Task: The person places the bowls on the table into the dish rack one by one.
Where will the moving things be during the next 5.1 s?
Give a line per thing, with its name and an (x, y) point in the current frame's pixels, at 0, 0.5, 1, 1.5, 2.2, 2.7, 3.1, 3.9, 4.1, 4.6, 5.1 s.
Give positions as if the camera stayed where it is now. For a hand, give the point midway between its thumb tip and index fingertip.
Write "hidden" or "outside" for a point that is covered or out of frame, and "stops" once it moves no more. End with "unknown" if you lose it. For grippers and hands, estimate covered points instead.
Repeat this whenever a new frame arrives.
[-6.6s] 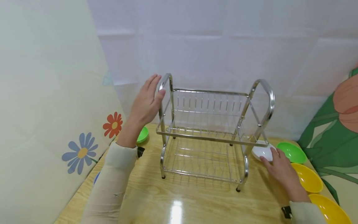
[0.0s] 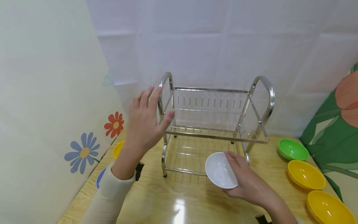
white bowl: (222, 170) (216, 169) (212, 169) (210, 169) (207, 169) (207, 169) (205, 165) (208, 168) (209, 169) stops
left hand: (168, 98) (179, 135) (199, 166) (204, 169) (206, 172) (207, 170) (204, 167) (206, 172) (207, 172) (209, 173) (209, 170)
right hand: (227, 173) (221, 172) (217, 172) (215, 171) (212, 172) (211, 171) (217, 166) (224, 157) (223, 157) (220, 158) (219, 155)

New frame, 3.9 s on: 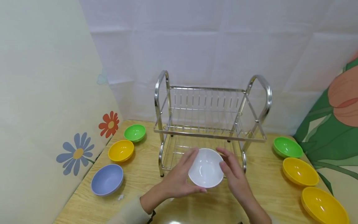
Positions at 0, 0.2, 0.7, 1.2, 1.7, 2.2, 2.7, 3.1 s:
white bowl: (206, 168) (207, 168) (209, 168) (209, 168) (207, 163) (197, 156) (187, 156) (181, 158)
left hand: (204, 171) (205, 172) (207, 172) (207, 169) (174, 146) (141, 113) (165, 83) (172, 77)
right hand: (222, 156) (221, 156) (218, 158) (216, 155) (213, 149) (200, 142) (187, 140) (178, 146)

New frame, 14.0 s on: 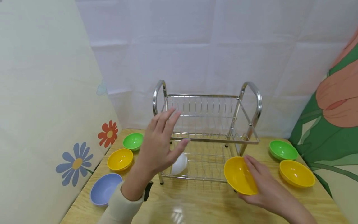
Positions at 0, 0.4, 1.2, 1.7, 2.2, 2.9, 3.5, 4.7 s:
yellow bowl: (242, 176) (232, 171) (220, 166) (215, 163) (214, 162) (210, 158) (207, 157) (213, 159)
left hand: (185, 126) (200, 153) (212, 163) (216, 160) (216, 160) (211, 158) (208, 158) (213, 159)
right hand: (242, 178) (234, 173) (222, 168) (217, 164) (216, 163) (217, 160) (228, 148) (220, 148)

